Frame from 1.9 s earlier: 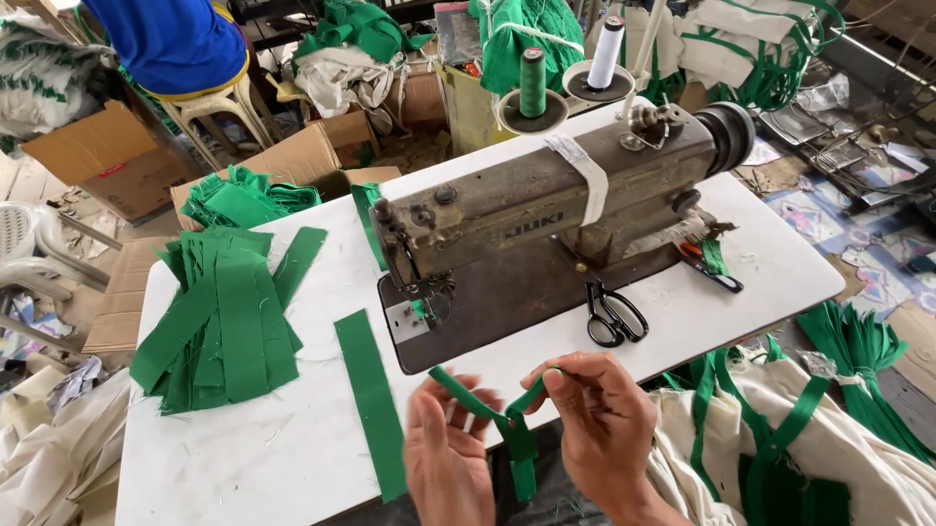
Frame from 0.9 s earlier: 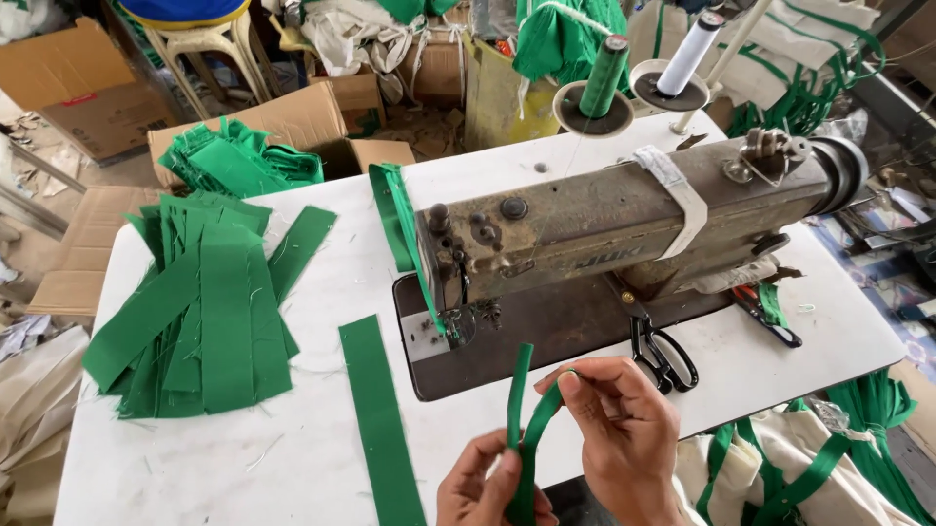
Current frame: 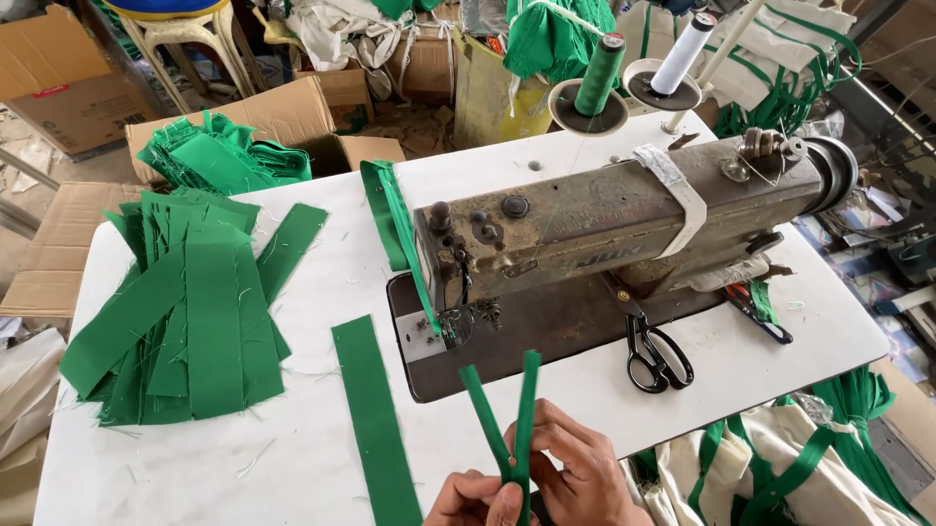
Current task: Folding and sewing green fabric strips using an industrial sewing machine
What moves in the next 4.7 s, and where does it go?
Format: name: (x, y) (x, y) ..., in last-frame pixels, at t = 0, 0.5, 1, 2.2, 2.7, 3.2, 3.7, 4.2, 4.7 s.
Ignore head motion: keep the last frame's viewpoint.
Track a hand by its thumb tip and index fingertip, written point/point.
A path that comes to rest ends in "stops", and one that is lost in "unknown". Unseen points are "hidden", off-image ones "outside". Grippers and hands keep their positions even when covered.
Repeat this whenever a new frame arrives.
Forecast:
green zipper: (515, 475) (522, 484) (511, 496) (459, 477) (462, 475) (459, 466) (462, 456) (453, 450) (461, 447)
green fabric strip: (376, 424) (376, 424) (376, 424) (439, 424) (444, 431) (445, 436) (446, 438) stops
right hand: (516, 449)/(514, 457) (510, 427)/(510, 436) (499, 441)/(495, 457) (487, 502)/(489, 510) (466, 371)/(451, 370) (464, 405)/(462, 414) (464, 419)/(462, 422) (449, 384)/(451, 391) (458, 404)/(451, 402)

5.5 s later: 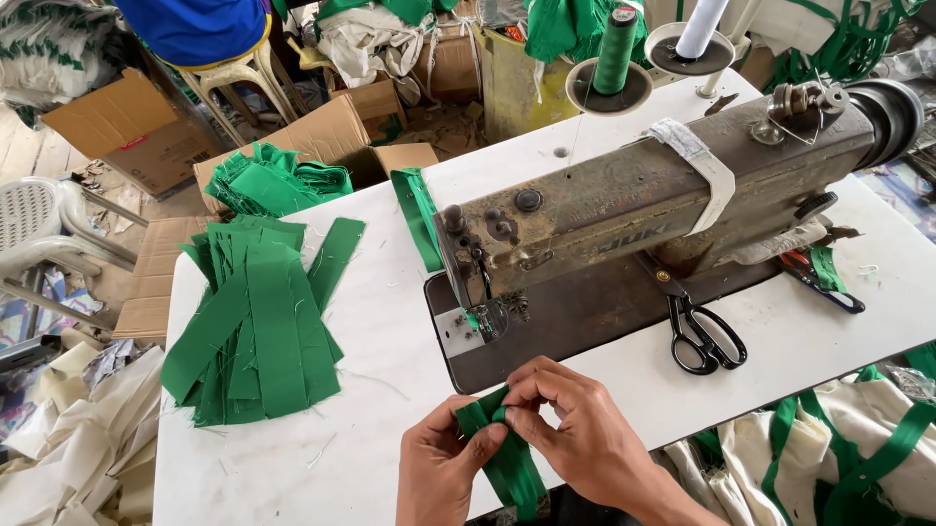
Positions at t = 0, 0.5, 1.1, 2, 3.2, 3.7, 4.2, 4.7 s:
green fabric strip: (496, 468) (500, 480) (504, 481) (507, 482) (496, 470) (506, 451) (509, 476) (517, 480)
left hand: (504, 422)/(497, 413) (518, 437)/(509, 432) (526, 441)/(517, 428) (513, 449)/(512, 447) (481, 422)/(480, 425) (488, 425)/(486, 424) (504, 421)/(501, 427) (526, 427)/(493, 418)
right hand: (509, 409)/(510, 414) (520, 430)/(535, 439) (518, 429)/(527, 407) (517, 440)/(525, 418) (516, 488)/(523, 453) (518, 467)/(523, 458) (521, 440)/(518, 411) (533, 427)/(531, 416)

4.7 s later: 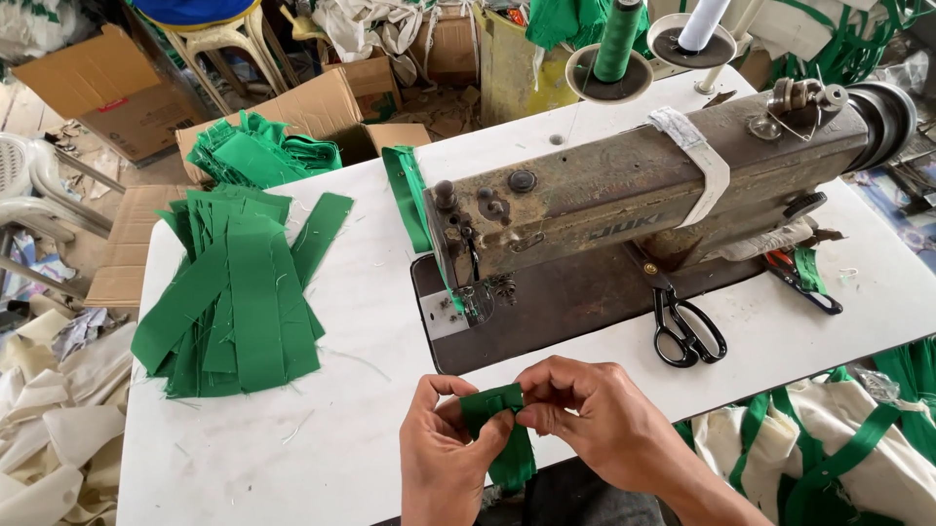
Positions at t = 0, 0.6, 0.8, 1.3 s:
right hand: (517, 412)/(515, 402) (519, 414)/(526, 417) (522, 418)/(526, 419) (524, 441)/(509, 420)

